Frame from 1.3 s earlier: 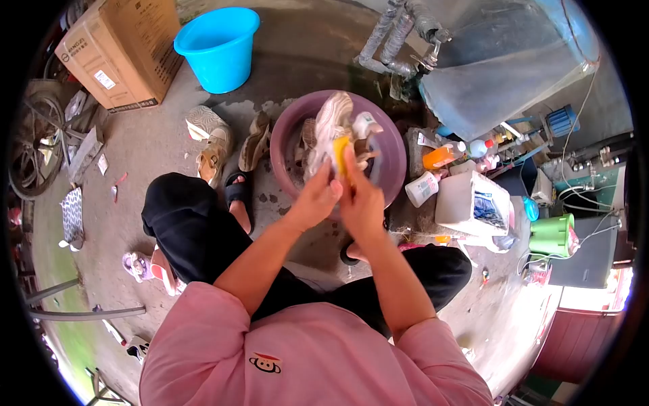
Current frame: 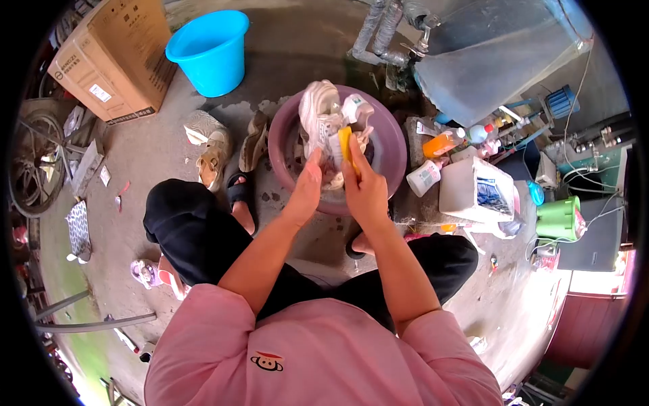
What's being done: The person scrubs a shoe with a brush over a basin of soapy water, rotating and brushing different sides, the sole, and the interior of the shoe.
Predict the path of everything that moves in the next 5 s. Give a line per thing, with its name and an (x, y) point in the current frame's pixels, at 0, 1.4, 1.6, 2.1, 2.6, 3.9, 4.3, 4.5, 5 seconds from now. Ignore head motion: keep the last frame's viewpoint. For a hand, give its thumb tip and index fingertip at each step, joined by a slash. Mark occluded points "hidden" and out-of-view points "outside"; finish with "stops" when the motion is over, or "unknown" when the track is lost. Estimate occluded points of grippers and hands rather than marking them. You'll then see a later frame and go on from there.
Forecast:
white and pink sandal shoe: (327, 127) (299, 118) (313, 120) (285, 137) (301, 149) (336, 173) (335, 171) (334, 172) (320, 172)
yellow scrub brush: (346, 144) (334, 159) (325, 144) (336, 133) (367, 126) (410, 135) (396, 121) (396, 125) (359, 125)
left hand: (313, 164)/(323, 147) (271, 137)/(316, 127) (284, 143)/(326, 131) (281, 147)/(295, 135) (278, 148)/(294, 136) (322, 162)/(342, 157) (324, 161)/(342, 158) stops
right hand: (347, 166)/(354, 139) (336, 180)/(342, 152) (328, 168)/(335, 138) (334, 155)/(344, 129) (363, 138)/(375, 121) (373, 165)/(410, 131) (379, 144)/(407, 122) (380, 147)/(404, 126) (357, 154)/(362, 132)

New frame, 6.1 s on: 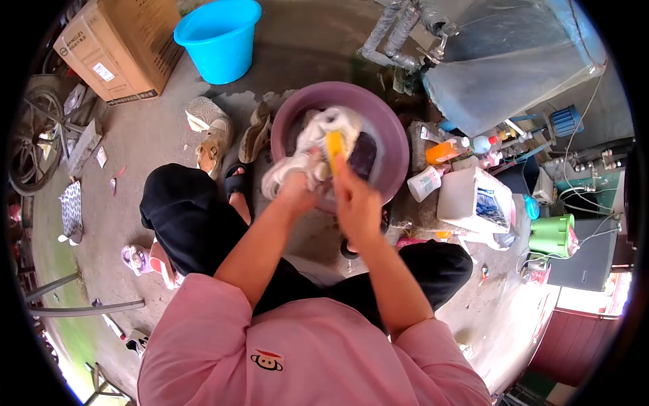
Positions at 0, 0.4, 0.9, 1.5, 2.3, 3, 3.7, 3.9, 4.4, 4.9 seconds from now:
white and pink sandal shoe: (312, 152) (303, 170) (313, 179) (304, 176) (310, 175) (315, 171) (317, 173) (320, 169) (308, 152) (312, 165)
yellow scrub brush: (335, 148) (356, 129) (370, 130) (349, 136) (353, 125) (370, 115) (355, 122) (359, 129) (347, 143) (371, 126)
left hand: (306, 152)/(327, 148) (338, 173)/(344, 153) (342, 195)/(347, 169) (344, 189)/(346, 161) (345, 193)/(350, 166) (346, 188)/(348, 165) (342, 193)/(346, 182) (337, 189)/(341, 188) (330, 182)/(338, 178) (332, 187)/(339, 177)
right hand: (340, 180)/(340, 159) (361, 157)/(363, 135) (372, 155)/(377, 137) (356, 163)/(360, 142) (356, 152)/(359, 129) (371, 140)/(375, 121) (359, 155)/(363, 134) (359, 159)/(366, 137) (353, 173)/(359, 149) (372, 159)/(378, 138)

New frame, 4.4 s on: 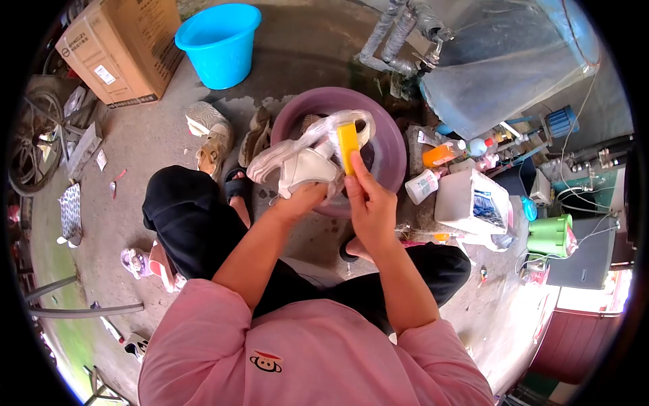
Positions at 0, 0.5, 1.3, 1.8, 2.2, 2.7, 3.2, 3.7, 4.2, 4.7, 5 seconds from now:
white and pink sandal shoe: (309, 154) (313, 168) (313, 164) (305, 149) (340, 147) (329, 165) (317, 130) (309, 151) (318, 161) (328, 172) (326, 167)
yellow scrub brush: (347, 145) (369, 129) (373, 118) (342, 145) (410, 100) (382, 113) (353, 158) (326, 151) (348, 133) (334, 136) (332, 149)
left hand: (331, 183)/(338, 180) (332, 189)/(339, 179) (327, 184)/(334, 191) (323, 179)/(327, 189) (329, 181)/(335, 169) (327, 157)/(334, 148) (293, 134)/(313, 128) (305, 149)/(323, 143) (319, 150)/(338, 139) (330, 159)/(343, 145) (325, 159)/(346, 150)
right hand: (353, 174)/(359, 150) (371, 160)/(376, 141) (367, 153)/(373, 132) (345, 172)/(353, 147) (406, 123)/(404, 113) (373, 147)/(384, 124) (357, 182)/(361, 167) (335, 180)/(343, 154) (348, 169)/(357, 144) (338, 173)/(344, 149) (341, 180)/(347, 157)

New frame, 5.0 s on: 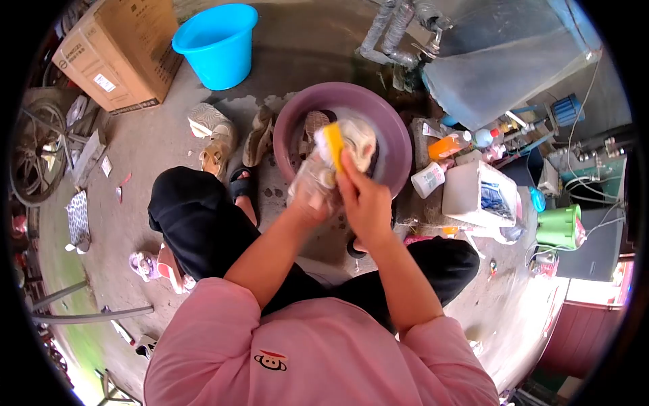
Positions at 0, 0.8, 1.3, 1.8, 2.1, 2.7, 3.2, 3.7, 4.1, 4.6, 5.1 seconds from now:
white and pink sandal shoe: (327, 164) (323, 164) (323, 170) (309, 158) (323, 166) (317, 155) (317, 154) (336, 155) (296, 147) (300, 153) (320, 154)
yellow scrub brush: (332, 145) (335, 144) (345, 120) (343, 129) (367, 117) (360, 120) (353, 144) (396, 105) (348, 162) (367, 155) (380, 156)
left hand: (325, 156)/(347, 146) (322, 153)/(339, 141) (329, 166)/(334, 140) (310, 147)/(328, 137) (324, 166)/(335, 159) (326, 173)/(338, 170) (326, 172)/(334, 167) (317, 154)/(329, 147) (299, 136)/(306, 131) (311, 146)/(317, 143) (312, 146)/(321, 144)
right hand: (342, 177)/(347, 153) (342, 178)/(347, 155) (346, 159)/(351, 136) (345, 169)/(350, 147) (362, 151)/(370, 133) (358, 149)/(366, 133) (356, 167)/(363, 148) (400, 134)/(400, 118) (356, 192)/(365, 165) (368, 182)/(376, 159) (380, 178)/(386, 163)

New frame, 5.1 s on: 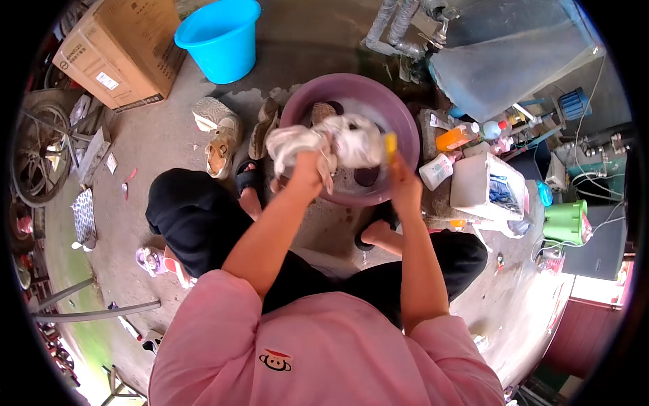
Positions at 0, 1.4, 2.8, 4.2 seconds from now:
white and pink sandal shoe: (327, 145) (242, 82) (251, 81) (358, 100)
yellow scrub brush: (388, 147) (240, 190) (227, 185) (399, 73)
left hand: (319, 137)/(328, 135) (219, 69)/(231, 68) (227, 65)/(239, 65) (358, 89)/(376, 87)
right hand: (388, 170)/(394, 154) (248, 195)/(244, 192) (236, 186)/(233, 189) (399, 106)/(404, 88)

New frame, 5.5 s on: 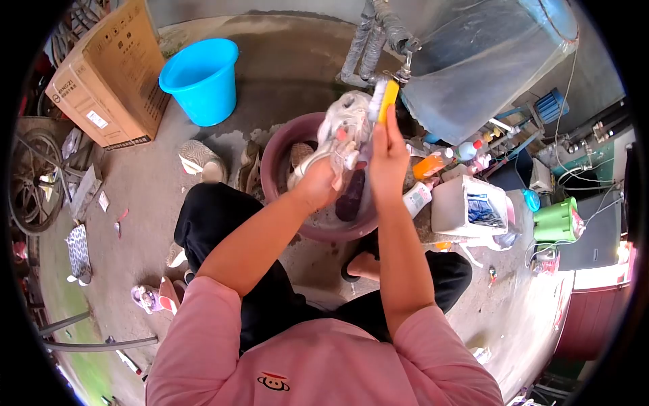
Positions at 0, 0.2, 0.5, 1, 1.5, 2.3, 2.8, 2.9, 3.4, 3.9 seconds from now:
white and pink sandal shoe: (333, 137) (322, 131) (321, 130) (317, 122) (321, 130) (317, 116) (330, 107) (332, 106) (329, 124) (313, 123)
yellow scrub brush: (385, 100) (347, 136) (354, 129) (334, 146) (347, 127) (308, 175) (353, 102) (360, 91) (357, 106) (346, 120)
left hand: (346, 143)/(357, 129) (325, 134)/(339, 125) (315, 129)/(334, 117) (309, 129)/(331, 116) (317, 135)/(336, 123) (297, 111)/(328, 108) (312, 119)/(334, 108) (313, 117)/(332, 106) (331, 130)/(341, 117) (334, 137)/(332, 120)
right hand: (375, 132)/(386, 113) (347, 163)/(358, 139) (348, 158)/(362, 133) (336, 171)/(349, 144) (347, 159)/(360, 134) (318, 202)/(326, 172) (350, 137)/(366, 109) (350, 132)/(365, 103) (356, 144)/(370, 115) (353, 152)/(363, 124)

